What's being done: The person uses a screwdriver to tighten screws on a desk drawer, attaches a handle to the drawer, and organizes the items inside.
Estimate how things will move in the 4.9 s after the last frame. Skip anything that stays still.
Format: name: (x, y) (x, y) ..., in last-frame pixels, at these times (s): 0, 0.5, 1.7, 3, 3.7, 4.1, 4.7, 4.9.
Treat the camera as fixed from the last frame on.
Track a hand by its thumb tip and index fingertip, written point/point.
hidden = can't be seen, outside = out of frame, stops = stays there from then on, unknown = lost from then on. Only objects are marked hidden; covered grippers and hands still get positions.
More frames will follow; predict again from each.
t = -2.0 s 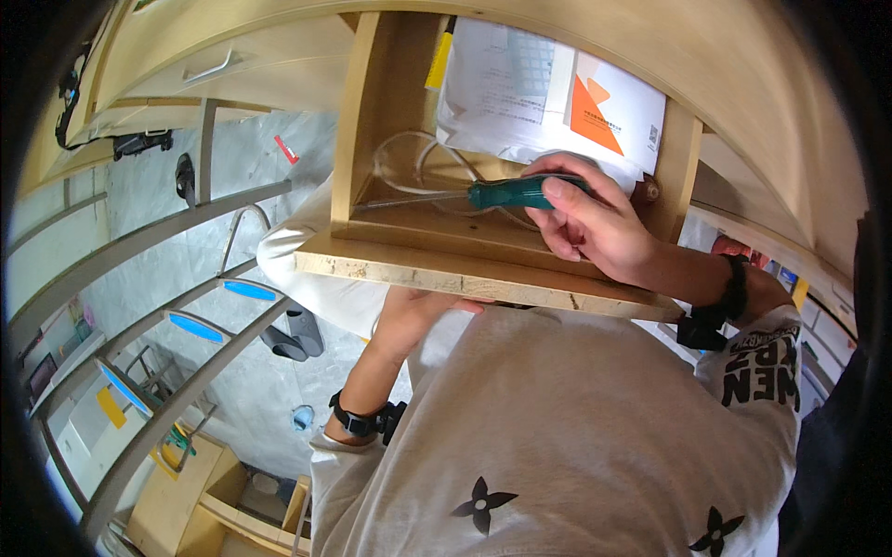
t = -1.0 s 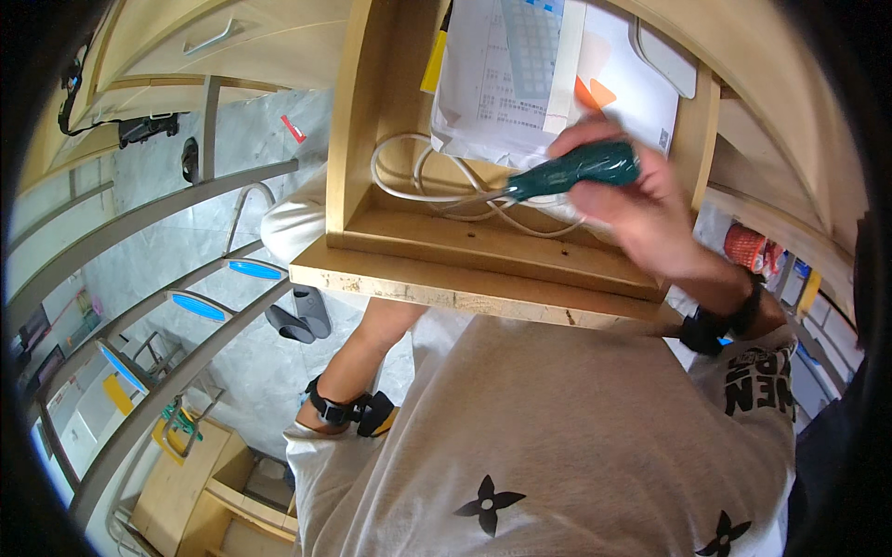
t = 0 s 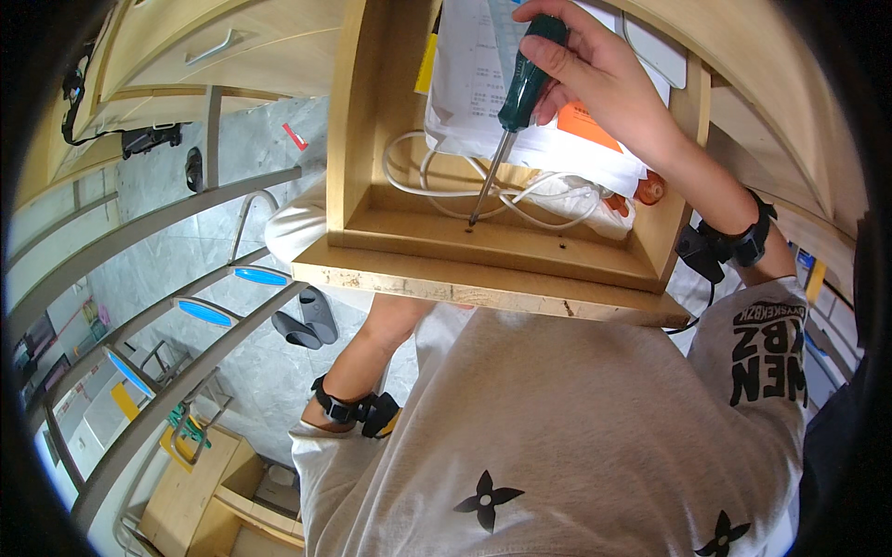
green-handled screwdriver: (517, 107) (513, 108) (499, 108) (486, 106) (502, 110) (506, 110) (500, 109) (509, 113)
right hand: (525, 44)/(517, 23) (518, 47)/(507, 28) (507, 21)/(493, 27) (501, 32)/(482, 34) (521, 31)/(525, 40) (507, 38)/(538, 43) (501, 30)/(523, 43) (508, 34)/(539, 49)

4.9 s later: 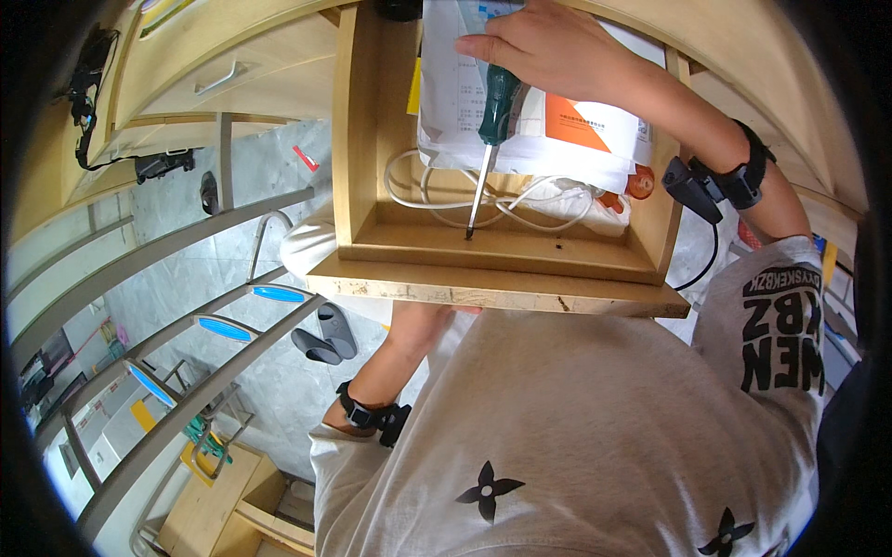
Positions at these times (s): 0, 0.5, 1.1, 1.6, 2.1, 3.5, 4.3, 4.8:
green-handled screwdriver: (495, 120) (490, 118) (488, 117) (487, 118) (505, 111) (591, 137) stops
left hand: (447, 270)/(455, 253) (449, 273)/(455, 255) (451, 269)/(454, 262) (447, 266)/(452, 263) (432, 276)/(449, 262) (451, 298)/(453, 281) stops
right hand: (483, 46)/(517, 56) (490, 42)/(476, 41) (502, 48)/(478, 42) (496, 54)/(482, 49) (547, 30)/(534, 35) (597, 53)/(575, 56) (601, 50)/(577, 52) (590, 51)/(576, 51)

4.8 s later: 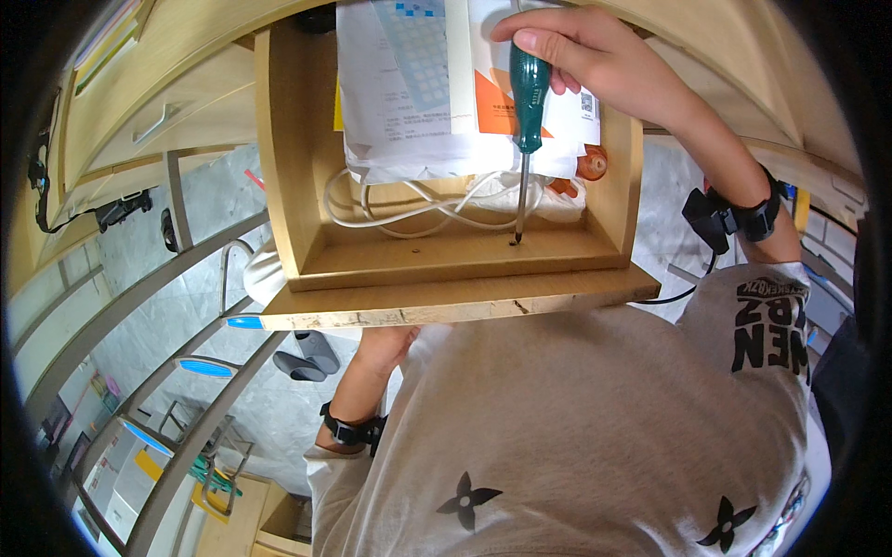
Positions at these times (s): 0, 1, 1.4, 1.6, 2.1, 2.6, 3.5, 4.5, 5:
left hand: (415, 303)/(418, 285) (415, 302)/(421, 286) (425, 304)/(431, 284) (422, 306)/(427, 287) (439, 304)/(434, 279) (477, 302)/(473, 281) (467, 295)/(482, 261) (460, 288)/(458, 284) (456, 283)/(457, 281)
right hand: (515, 33)/(502, 35) (509, 39)/(506, 42) (515, 35)/(510, 37) (518, 47)/(518, 42) (521, 55)/(498, 33) (531, 57)/(490, 36) (518, 54)/(474, 25) (517, 51)/(482, 14) (520, 62)/(499, 39)

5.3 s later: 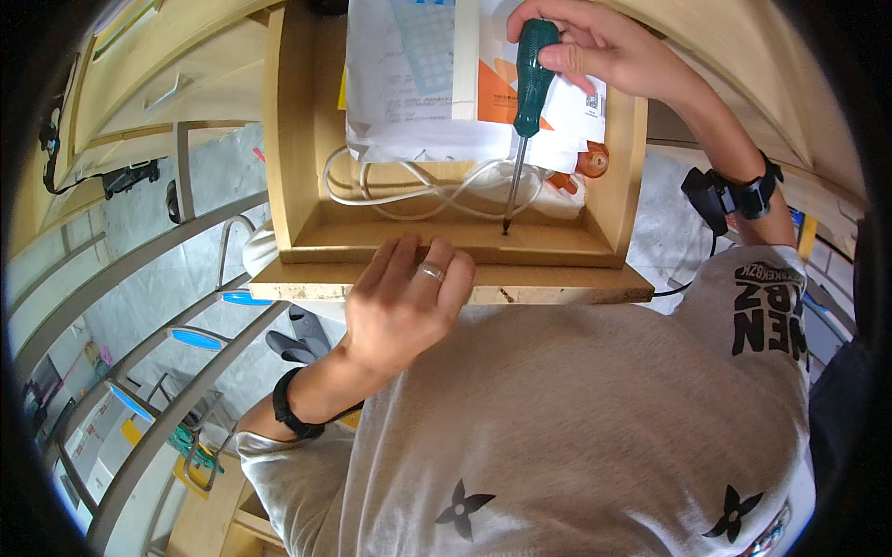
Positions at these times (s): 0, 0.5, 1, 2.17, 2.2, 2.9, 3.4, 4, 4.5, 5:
green-handled screwdriver: (528, 111) (528, 107) (592, 65) (584, 133) (583, 136) (557, 97) (540, 102) (537, 102) (517, 100) (517, 105)
left hand: (449, 266)/(449, 257) (455, 279)/(461, 264) (471, 273)/(480, 262) (445, 224)/(481, 221) (447, 228)/(482, 223) (444, 248)/(471, 251) (437, 251)/(467, 253) (443, 246)/(473, 247) (446, 248)/(475, 245) (442, 255)/(470, 246)
right hand: (536, 57)/(522, 46) (522, 38)/(527, 47) outside/(564, 9) (531, 142)/(539, 119) (528, 136)/(532, 111) (553, 91)/(556, 38) (534, 105)/(535, 37) (530, 98)/(530, 31) (509, 97)/(511, 17) (531, 49)/(486, 20)

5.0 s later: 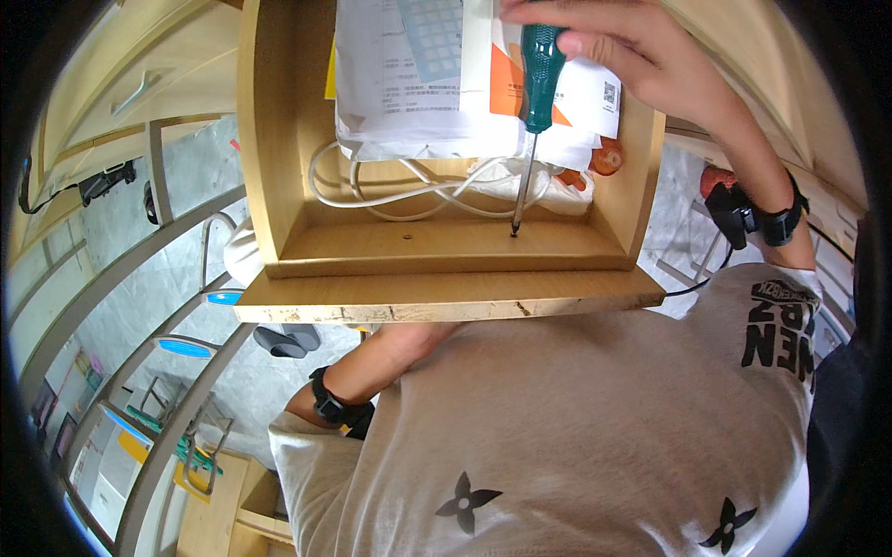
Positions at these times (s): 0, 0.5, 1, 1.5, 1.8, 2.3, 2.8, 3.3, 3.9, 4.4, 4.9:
green-handled screwdriver: (538, 106) (533, 107) (533, 103) (526, 102) (524, 104) (524, 103) (541, 108) (498, 156) (420, 149) (566, 115) (567, 102)
stack of papers with orange-and-white booklet: (474, 78) (474, 78) (474, 78) (474, 78) (474, 78) (474, 78) (474, 78) (474, 78) (427, 39) (440, 82) (440, 82)
left hand: (438, 265)/(467, 251) (467, 285)/(466, 256) (453, 257)/(478, 250) (478, 293)/(490, 271) (479, 297)/(479, 278) (477, 292)/(473, 278) (481, 295)/(480, 271) (461, 262)/(487, 250) (472, 253)/(505, 246) (462, 256)/(498, 252) (455, 268)/(486, 256)
right hand: (558, 39)/outside (562, 48)/(527, 32) (504, 32)/(521, 20) (551, 33)/(508, 7) (534, 38)/(503, 18) (514, 20)/(512, 16) (554, 75)/(523, 52) (527, 119)/(518, 90) (437, 112)/(446, 100) (604, 111)/(557, 64) (591, 53)/(559, 0)

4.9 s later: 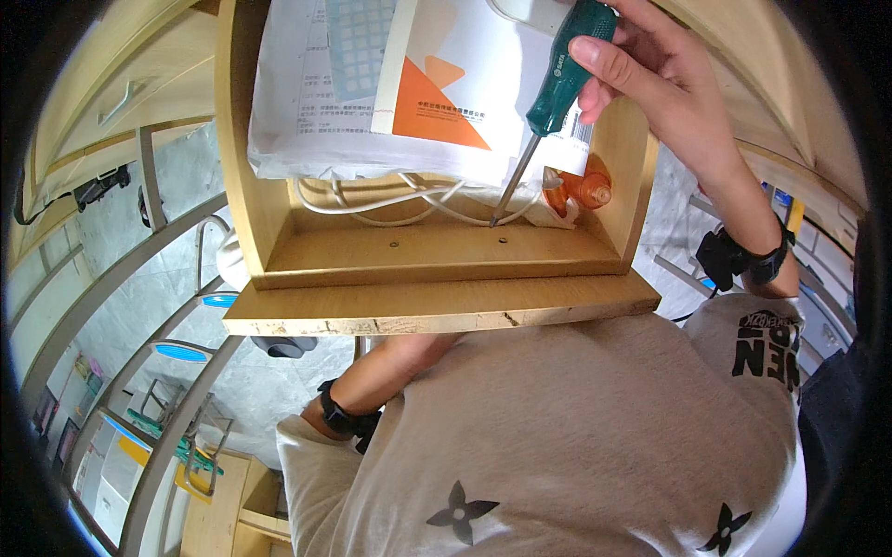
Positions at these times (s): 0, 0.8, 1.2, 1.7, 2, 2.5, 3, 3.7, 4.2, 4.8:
green-handled screwdriver: (553, 103) (567, 109) (558, 108) (547, 107) (541, 104) (527, 103) (533, 105) (516, 98) stops
left hand: (443, 273)/(475, 259) (446, 278)/(477, 266) (448, 276)/(479, 269) (449, 278)/(477, 270) (461, 284)/(479, 273) (470, 289)/(476, 273) (467, 285)/(474, 260) (464, 295)/(466, 274) (456, 289)/(459, 270) (459, 296)/(458, 274)
right hand: (579, 50)/outside (583, 55)/outside (574, 54)/(542, 1) (545, 43)/(530, 22) (557, 21)/outside (563, 32)/(539, 25) (543, 41)/(570, 45) (539, 24)/outside (507, 22)/outside (561, 22)/(551, 4)

